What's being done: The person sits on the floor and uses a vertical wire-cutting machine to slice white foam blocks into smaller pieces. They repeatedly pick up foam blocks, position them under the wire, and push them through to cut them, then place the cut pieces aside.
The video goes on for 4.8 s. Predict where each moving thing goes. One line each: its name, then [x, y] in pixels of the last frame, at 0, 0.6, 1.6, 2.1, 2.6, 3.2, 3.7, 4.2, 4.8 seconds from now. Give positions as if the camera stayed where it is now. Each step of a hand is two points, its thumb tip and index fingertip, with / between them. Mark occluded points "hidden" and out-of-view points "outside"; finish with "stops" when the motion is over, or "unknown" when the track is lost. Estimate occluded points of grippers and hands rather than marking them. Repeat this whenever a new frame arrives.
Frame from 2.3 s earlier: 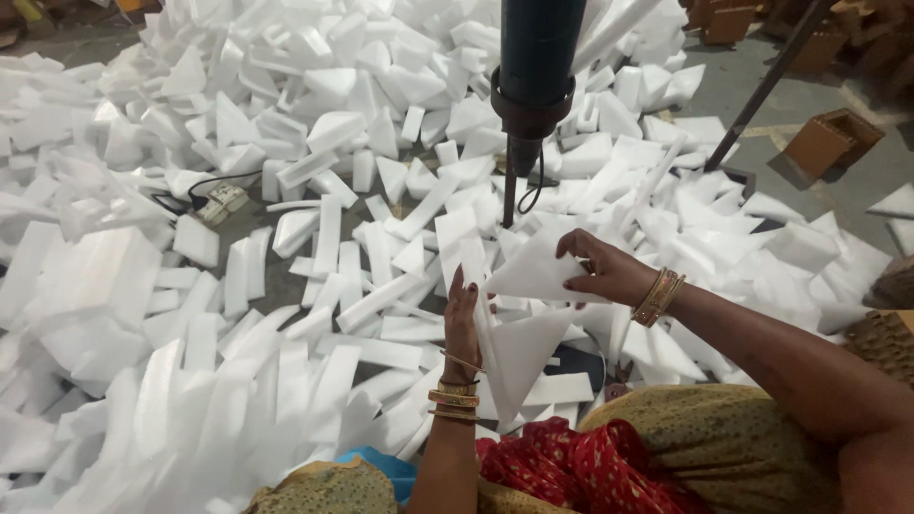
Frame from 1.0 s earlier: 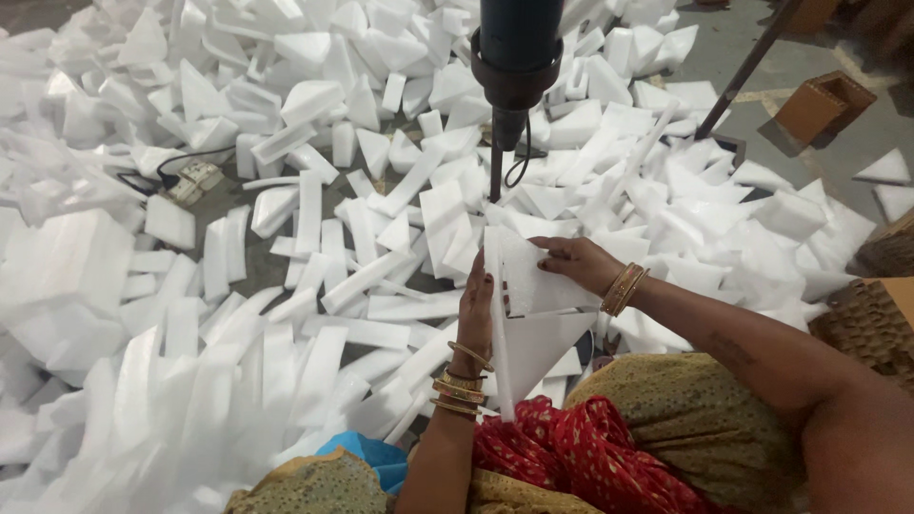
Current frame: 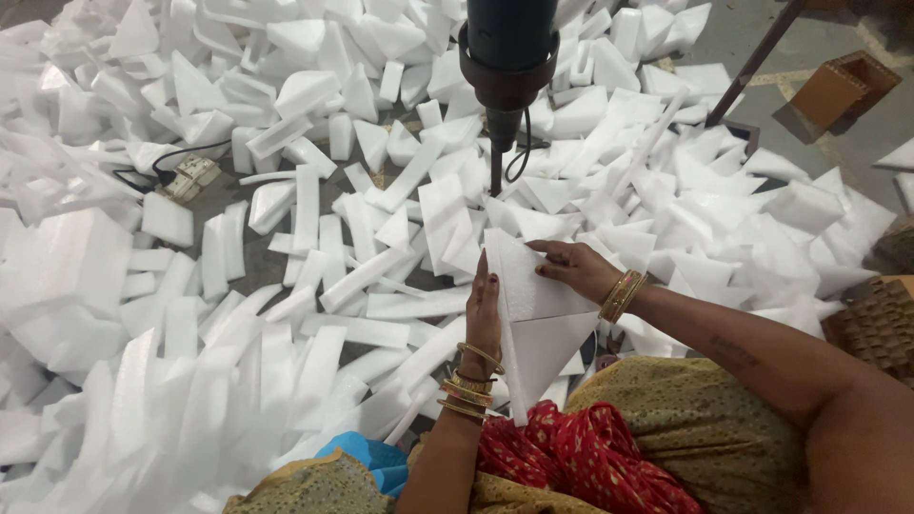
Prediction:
white foam strip with attached triangle: [520, 338] [507, 245] [504, 328] [418, 312] hidden hidden hidden hidden hidden
white foam triangle: [540, 286] [536, 191] [516, 268] [417, 257] hidden hidden hidden hidden hidden
white foam triangle: hidden hidden hidden hidden hidden hidden hidden [629, 308] [511, 248]
left hand: [494, 276]/[487, 250] [474, 171]/[486, 156] [476, 270]/[467, 238] [354, 268]/[356, 264] [331, 300]/[313, 283] [424, 382]/[412, 352] [471, 320]/[458, 307] [468, 310]/[462, 276] [448, 286]/[446, 267]
right hand: [538, 270]/[526, 244] [530, 169]/[517, 156] [515, 253]/[495, 226] [483, 268]/[470, 249] [598, 314]/[589, 294] [627, 363]/[607, 319] [635, 357]/[595, 333] [663, 344]/[657, 340] [536, 249]/[546, 240]

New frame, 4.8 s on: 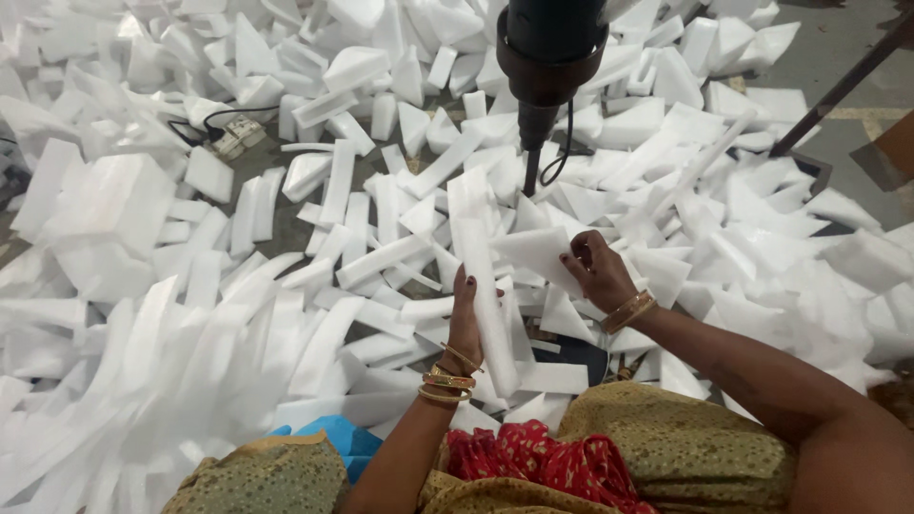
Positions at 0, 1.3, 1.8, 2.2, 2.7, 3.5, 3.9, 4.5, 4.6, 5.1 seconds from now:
long white foam strip: [486, 308] [496, 326] [501, 326] [508, 307] [529, 223] [510, 318] [478, 302] [443, 312] [443, 313] [458, 316]
white foam triangle: [540, 254] [536, 291] [539, 291] [544, 267] [573, 195] [543, 281] [512, 308] [484, 319] [485, 321] [495, 329]
left hand: [470, 282]/[471, 263] [494, 297]/[480, 254] [499, 297]/[485, 254] [494, 263]/[495, 232] [533, 205]/[516, 138] [497, 281]/[490, 242] [450, 269]/[474, 261] [424, 281]/[429, 268] [427, 279]/[432, 266] [449, 284]/[441, 269]
right hand: [565, 259]/[577, 252] [539, 291]/[528, 251] [543, 293]/[532, 254] [548, 268]/[537, 233] [575, 183]/[564, 141] [546, 273]/[529, 236] [531, 299]/[526, 294] [550, 330]/[539, 304] [549, 327]/[544, 304] [573, 257]/[572, 226]

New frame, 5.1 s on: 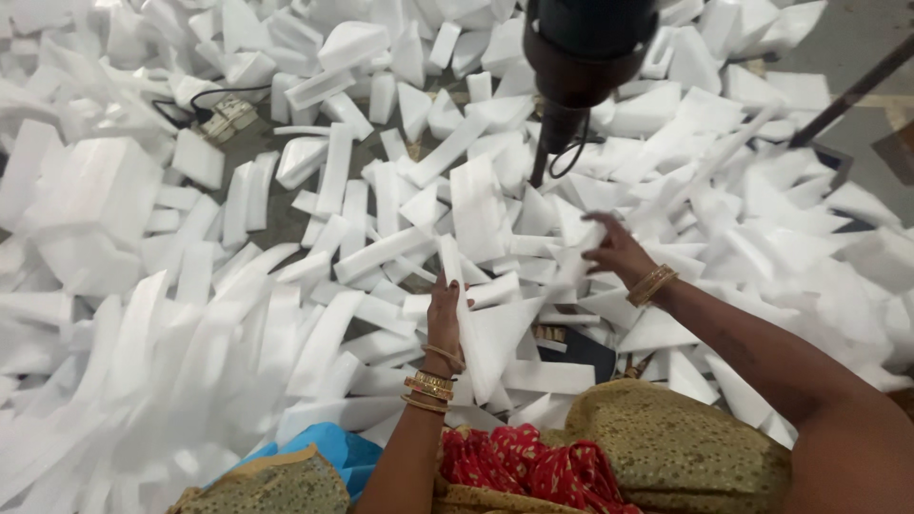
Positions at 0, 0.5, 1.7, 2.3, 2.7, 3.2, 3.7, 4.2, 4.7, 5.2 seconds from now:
long white foam strip: [464, 317] [492, 334] [514, 298] [514, 319] [499, 333] [254, 261] hidden hidden hidden hidden
white foam triangle: [503, 331] [527, 360] [559, 325] [552, 331] [536, 349] [297, 250] hidden hidden hidden hidden
white foam triangle: [578, 250] [524, 308] [553, 249] [558, 265] [532, 285] [240, 206] hidden hidden hidden hidden
long white foam strip: hidden hidden hidden hidden hidden hidden hidden hidden [424, 324] [480, 296]
white foam triangle: hidden hidden hidden hidden hidden hidden hidden hidden [641, 334] [580, 286]
left hand: [455, 284]/[447, 266] [484, 291]/[465, 260] [507, 242]/[510, 214] [501, 268]/[495, 226] [494, 288]/[482, 248] [259, 266]/[222, 277] [373, 331]/[344, 322] [409, 349]/[384, 318] [422, 343]/[402, 311] [486, 281]/[474, 255]
right hand: [588, 257]/[587, 222] [554, 305]/[546, 282] [576, 250]/[560, 216] [571, 262]/[553, 218] [549, 282]/[531, 244] [555, 298]/[547, 288] [595, 314]/[586, 292] [670, 368]/[655, 318] [650, 350]/[650, 313] [599, 283]/[602, 263]

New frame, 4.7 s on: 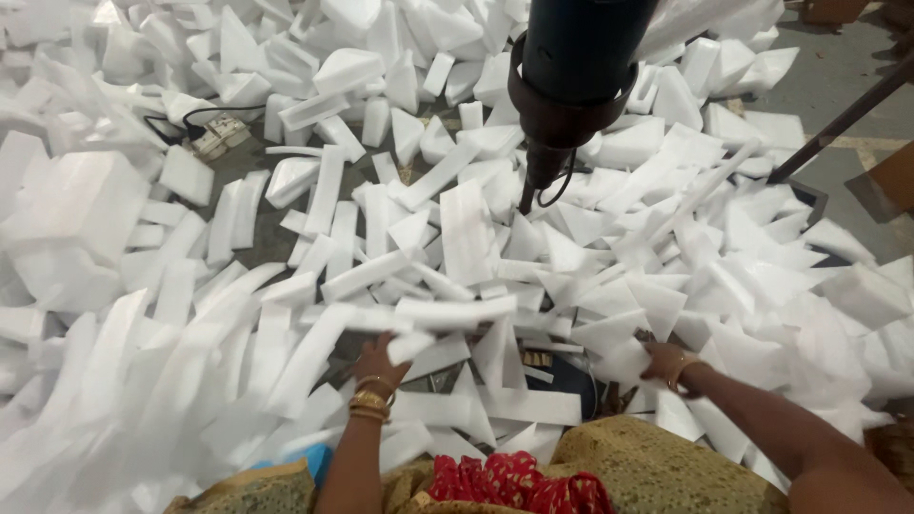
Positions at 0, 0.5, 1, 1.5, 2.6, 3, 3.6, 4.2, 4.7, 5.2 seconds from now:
long white foam strip: [410, 347] [468, 320] [512, 365] [514, 369] [510, 348] [523, 267] [503, 364] [487, 339] [449, 336] [456, 341]
white foam triangle: [623, 360] [565, 312] [568, 300] [583, 315] [558, 318] [564, 238] [539, 323] [515, 318] [490, 343] [496, 355]
left hand: [408, 367]/[389, 334] [475, 306]/[463, 280] [531, 337]/[518, 294] [504, 321]/[516, 289] [507, 298]/[513, 273] [520, 213]/[538, 200] [488, 307]/[491, 272] [446, 313]/[461, 307] [438, 310]/[436, 292] [444, 316]/[451, 304]
right hand: [631, 376]/[630, 340] [584, 310]/[586, 291] [592, 314]/[613, 271] [591, 310]/[602, 271] [553, 304]/[552, 268] [565, 207]/[560, 182] [532, 304]/[522, 268] [530, 330]/[523, 305] [626, 309]/[625, 283] [670, 391]/[700, 356]

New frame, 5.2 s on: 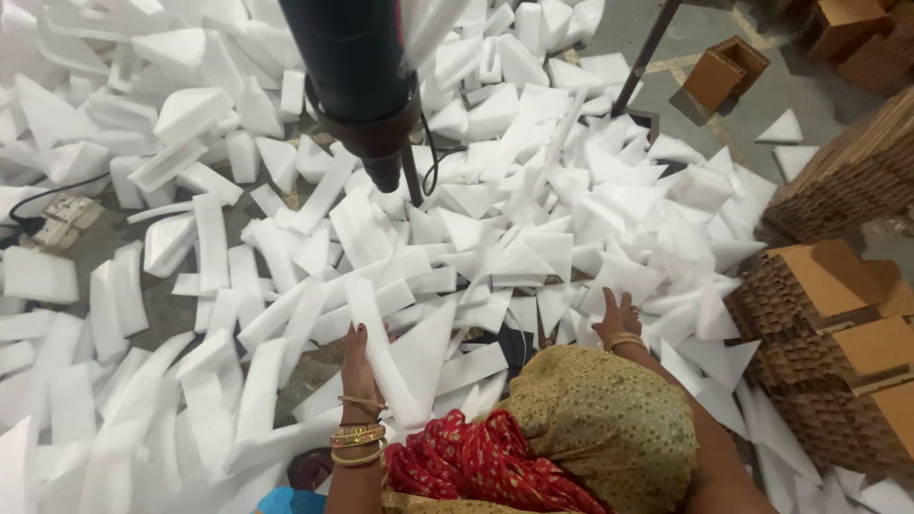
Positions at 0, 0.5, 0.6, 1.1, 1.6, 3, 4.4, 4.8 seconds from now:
long white foam strip: [381, 350] [393, 352] [398, 356] [457, 336] [467, 331] [450, 357] [413, 341] [395, 367]
white foam triangle: [424, 350] [436, 360] [440, 363] [500, 355] [489, 373] [486, 380] [454, 360] [438, 376]
white foam triangle: hidden hidden hidden [571, 262] [475, 287] [485, 310] [438, 288] [421, 308]
left hand: [360, 330]/[366, 315] [377, 331]/[382, 317] [381, 332]/[388, 319] [448, 316]/[444, 292] [464, 313]/[447, 281] [436, 329]/[429, 291] [385, 307]/[385, 264] [386, 327]/[370, 289]
right hand: [593, 326]/[608, 287] [609, 352]/[620, 337] [606, 347]/[613, 338] [582, 272]/[579, 256] [477, 332]/[484, 288] [476, 306]/[472, 265] [434, 276]/[420, 234] [416, 304]/[402, 262]

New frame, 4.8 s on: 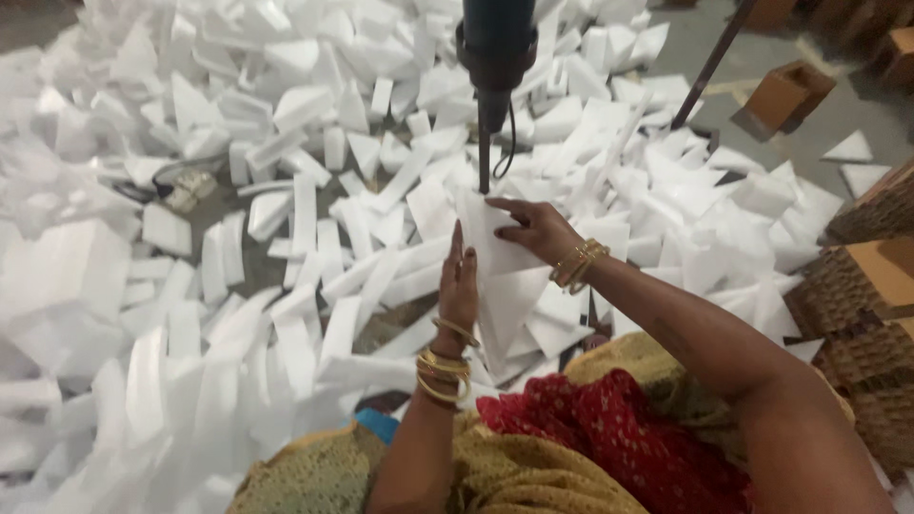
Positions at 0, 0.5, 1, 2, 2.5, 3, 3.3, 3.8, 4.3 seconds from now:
long white foam strip: [477, 293] [195, 282] hidden hidden hidden hidden hidden hidden hidden
white foam triangle: [514, 303] [248, 298] hidden hidden hidden hidden hidden hidden hidden
white foam triangle: [503, 243] [226, 251] hidden hidden hidden hidden hidden hidden hidden
long white foam strip: hidden hidden hidden [461, 312] [485, 244] [517, 282] [513, 273] [498, 277] [495, 281]
white foam triangle: hidden hidden hidden hidden [544, 240] [532, 259] [540, 263] [533, 250] [528, 256]
left hand: [473, 256]/[460, 226] [136, 314]/[158, 282] [366, 290]/[348, 273] [479, 324]/[462, 297] [490, 245]/[482, 230] [503, 251]/[508, 234] [515, 258]/[501, 230] [487, 245]/[488, 227] [488, 247]/[488, 224]
right hand: [499, 237]/[489, 204] [544, 282]/[549, 272] [546, 323]/[547, 304] [550, 354]/[538, 321] [544, 242]/[550, 224] [528, 287]/[517, 248] [527, 264]/[537, 241] [546, 253]/[537, 218] [535, 256]/[529, 224]

